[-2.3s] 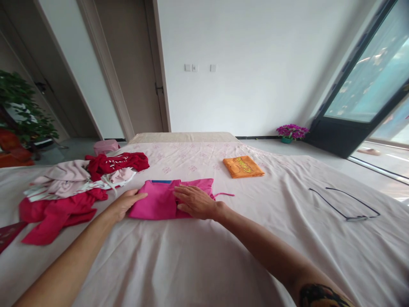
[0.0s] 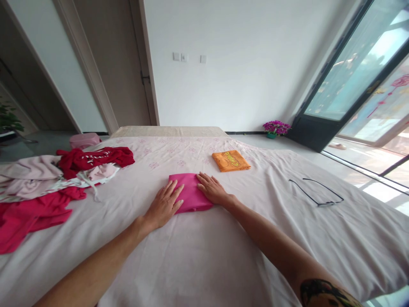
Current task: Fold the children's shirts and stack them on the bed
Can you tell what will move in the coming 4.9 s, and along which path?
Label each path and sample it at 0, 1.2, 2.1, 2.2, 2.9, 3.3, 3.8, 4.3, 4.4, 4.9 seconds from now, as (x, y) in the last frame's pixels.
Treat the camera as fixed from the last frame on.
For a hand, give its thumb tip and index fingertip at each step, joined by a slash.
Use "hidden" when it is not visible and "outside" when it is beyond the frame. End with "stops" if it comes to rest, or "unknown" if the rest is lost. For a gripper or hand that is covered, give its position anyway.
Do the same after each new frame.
bright pink shirt: (189, 193) (187, 187) (189, 191) (189, 191) (189, 189) (208, 172) (229, 158) (230, 157) (230, 158) (227, 157)
left hand: (181, 200)/(183, 185) (192, 207)/(192, 206) (190, 203)/(189, 187) (190, 203)/(188, 187) (188, 202)/(186, 186) (173, 192)/(175, 179) (174, 193)/(176, 182) (175, 193)/(177, 183) (175, 193)/(177, 183) (176, 196)/(181, 185)
right hand: (198, 185)/(196, 176) (213, 206)/(205, 205) (208, 179)/(207, 173) (206, 184)/(207, 178) (193, 184)/(192, 183) (212, 161)/(213, 162) (234, 150)/(234, 151) (235, 150)/(235, 151) (237, 150)/(237, 151) (225, 160)/(222, 157)

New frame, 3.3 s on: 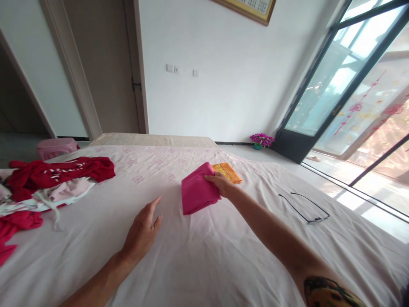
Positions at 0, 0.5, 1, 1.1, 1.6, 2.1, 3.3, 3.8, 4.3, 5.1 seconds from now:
bright pink shirt: (199, 189) (221, 171) (222, 170) (222, 171) (219, 170) (222, 173) stops
dark red T-shirt with white lettering: (64, 171) (64, 171) (64, 171) (64, 171) (64, 171) (64, 171) (69, 169) (148, 200) (152, 203) (152, 203)
left hand: (158, 214)/(161, 198) (160, 215)/(163, 201) (160, 215)/(163, 201) (161, 215)/(164, 201) (162, 218)/(168, 204) (163, 218)/(171, 207) (42, 176)/(45, 174) (151, 210)/(163, 208) (122, 206)/(122, 202) (116, 205)/(115, 205)
right hand: (204, 177)/(204, 177) (225, 164)/(225, 164) (226, 163)/(227, 164) (228, 163)/(228, 164) (217, 174)/(214, 170) (217, 170)/(215, 169) (189, 203)/(187, 194) (192, 201)/(190, 194) stops

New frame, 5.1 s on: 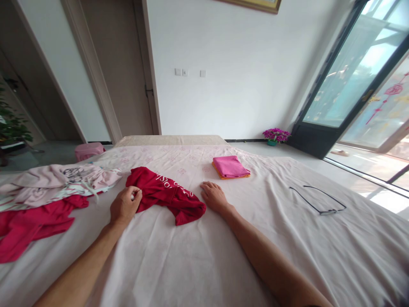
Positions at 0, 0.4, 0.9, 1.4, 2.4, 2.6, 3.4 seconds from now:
dark red T-shirt with white lettering: (167, 192) (167, 192) (167, 192) (166, 192) (162, 191) (165, 192) (195, 193)
left hand: (140, 192)/(139, 192) (140, 191)/(139, 192) (140, 191)/(139, 192) (140, 191)/(139, 193) (166, 189)/(167, 192) (165, 189)/(165, 190) (156, 195)/(161, 187)
right hand: (203, 192)/(200, 186) (203, 192)/(200, 186) (201, 192)/(198, 190) (196, 197)/(193, 198) (181, 208)/(177, 197) (183, 200)/(180, 202) (225, 172)/(224, 166)

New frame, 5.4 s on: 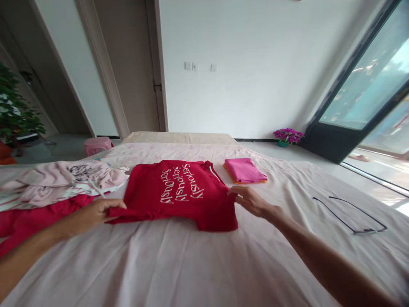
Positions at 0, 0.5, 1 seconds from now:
dark red T-shirt with white lettering: (178, 191) (177, 206) (174, 209)
right hand: (235, 197)/(229, 199) (227, 190)/(221, 191) (210, 169)/(211, 168)

